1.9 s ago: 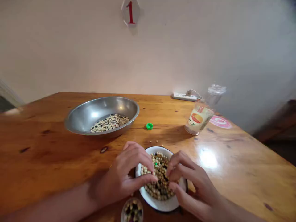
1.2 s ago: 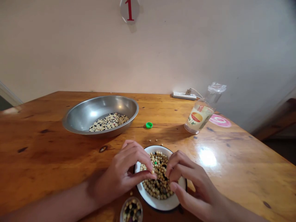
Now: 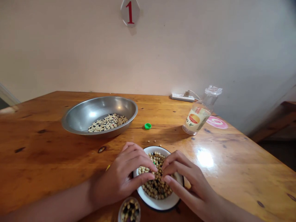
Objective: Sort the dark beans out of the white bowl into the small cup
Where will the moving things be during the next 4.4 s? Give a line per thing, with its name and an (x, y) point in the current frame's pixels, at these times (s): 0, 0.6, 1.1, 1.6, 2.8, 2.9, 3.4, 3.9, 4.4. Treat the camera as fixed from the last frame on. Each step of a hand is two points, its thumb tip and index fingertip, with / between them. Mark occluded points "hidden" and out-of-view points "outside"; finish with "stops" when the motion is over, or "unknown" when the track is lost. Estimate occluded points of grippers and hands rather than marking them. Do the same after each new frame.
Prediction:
large steel basin: (100, 116) (100, 116) (100, 116) (100, 116) (97, 109) (98, 109) (101, 110) (109, 106) (107, 106)
pale yellow soybean: (154, 174) (156, 177) (159, 180) (160, 183) hidden hidden hidden hidden hidden
left hand: (155, 175)/(157, 173) (156, 176)/(156, 174) (155, 180)/(153, 178) (156, 185)/(156, 187) (113, 137)/(115, 141) (107, 134)/(111, 138) (85, 137)/(79, 140) (97, 128)/(99, 127) (124, 144)/(123, 141)
right hand: (166, 178)/(164, 183) (165, 180)/(160, 184) (163, 182)/(160, 186) (163, 185)/(162, 186) (162, 178)/(160, 182) (163, 179)/(160, 183) (162, 179)/(160, 184) (162, 181)/(158, 185) (163, 179)/(163, 186)

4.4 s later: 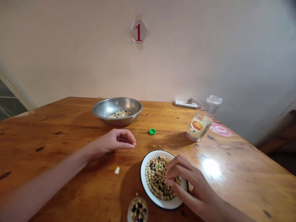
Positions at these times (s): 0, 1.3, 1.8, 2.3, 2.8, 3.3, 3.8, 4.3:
left hand: (133, 146)/(131, 144) (155, 167)/(150, 151) (155, 166)/(150, 152) (154, 168)/(150, 153) (158, 174)/(157, 164) (159, 179)/(156, 169) (157, 178)/(153, 173) (153, 146)/(153, 146)
right hand: (169, 181)/(169, 187) (175, 182)/(179, 188) (176, 180)/(180, 188) (175, 183)/(180, 189) (171, 183)/(172, 190) (166, 184)/(160, 182) (167, 182)/(166, 179) (172, 175)/(174, 183)

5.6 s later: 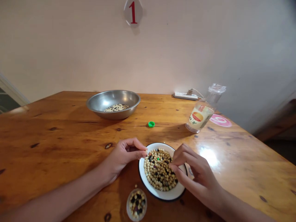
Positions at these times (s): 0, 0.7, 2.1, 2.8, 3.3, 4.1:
pale yellow soybean: (147, 151) (151, 157) (152, 161) (152, 164) (151, 159) hidden
left hand: (151, 156)/(144, 153) (151, 160)/(148, 160) (151, 161)/(150, 161) (150, 163)/(151, 167) (151, 161)/(146, 163) (149, 164)/(150, 165)
right hand: (173, 163)/(177, 173) (172, 169)/(173, 176) (170, 167)/(167, 171) (164, 180)/(152, 167) (165, 176)/(167, 180) (167, 171)/(171, 178)

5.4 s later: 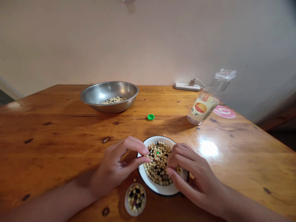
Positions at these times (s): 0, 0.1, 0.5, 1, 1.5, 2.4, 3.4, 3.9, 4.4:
left hand: (147, 160)/(145, 156) (147, 160)/(145, 156) (147, 161)/(145, 160) (147, 164)/(145, 163) (152, 170)/(150, 165) (149, 165)/(140, 162) (149, 165)/(146, 160) (149, 169)/(147, 165) (150, 167)/(144, 159)
right hand: (168, 169)/(173, 177) (168, 168)/(173, 178) (168, 170)/(173, 178) (166, 171)/(171, 179) (164, 172)/(165, 177) (174, 172)/(179, 180) (176, 173)/(181, 181) (172, 174)/(173, 180) (174, 175)/(177, 182)

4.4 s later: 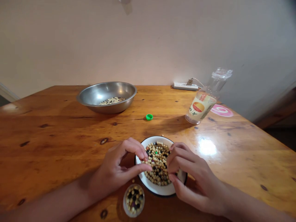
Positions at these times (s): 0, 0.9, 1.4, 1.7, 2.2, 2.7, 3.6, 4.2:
left hand: (148, 167)/(142, 160) (149, 174)/(147, 167) (147, 161)/(151, 162) (151, 165)/(155, 164) (149, 163)/(151, 167) (145, 156)/(145, 160) (148, 167)/(149, 162) (131, 183)/(134, 184)
right hand: (172, 175)/(175, 182) (166, 174)/(163, 179) (169, 171)/(169, 177) (168, 170)/(166, 174) (164, 175)/(161, 174) (164, 168)/(159, 166) (166, 160)/(161, 164) (168, 157)/(165, 160)

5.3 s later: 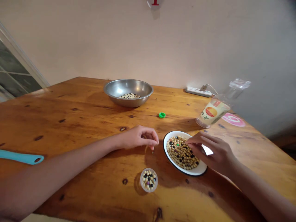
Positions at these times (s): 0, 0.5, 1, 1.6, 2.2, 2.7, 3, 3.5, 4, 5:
pale yellow soybean: (158, 143) (158, 134) (162, 143) (161, 144) (161, 145) (163, 145) hidden hidden hidden hidden
left hand: (158, 144)/(157, 144) (157, 135)/(155, 135) (162, 147)/(158, 142) (160, 147)/(159, 138) (160, 146)/(161, 140) (157, 146)/(162, 146) (157, 145)/(166, 146) (169, 151)/(163, 147) (170, 153)/(161, 148) (165, 148)/(163, 146)
right hand: (190, 144)/(187, 146) (192, 137)/(190, 138) (189, 145)/(189, 150) (184, 151)/(185, 155) (183, 151)/(184, 154) (182, 151)/(183, 155) (182, 151)/(183, 156) (176, 155)/(170, 148) (176, 161)/(168, 152) (178, 157)/(179, 160)

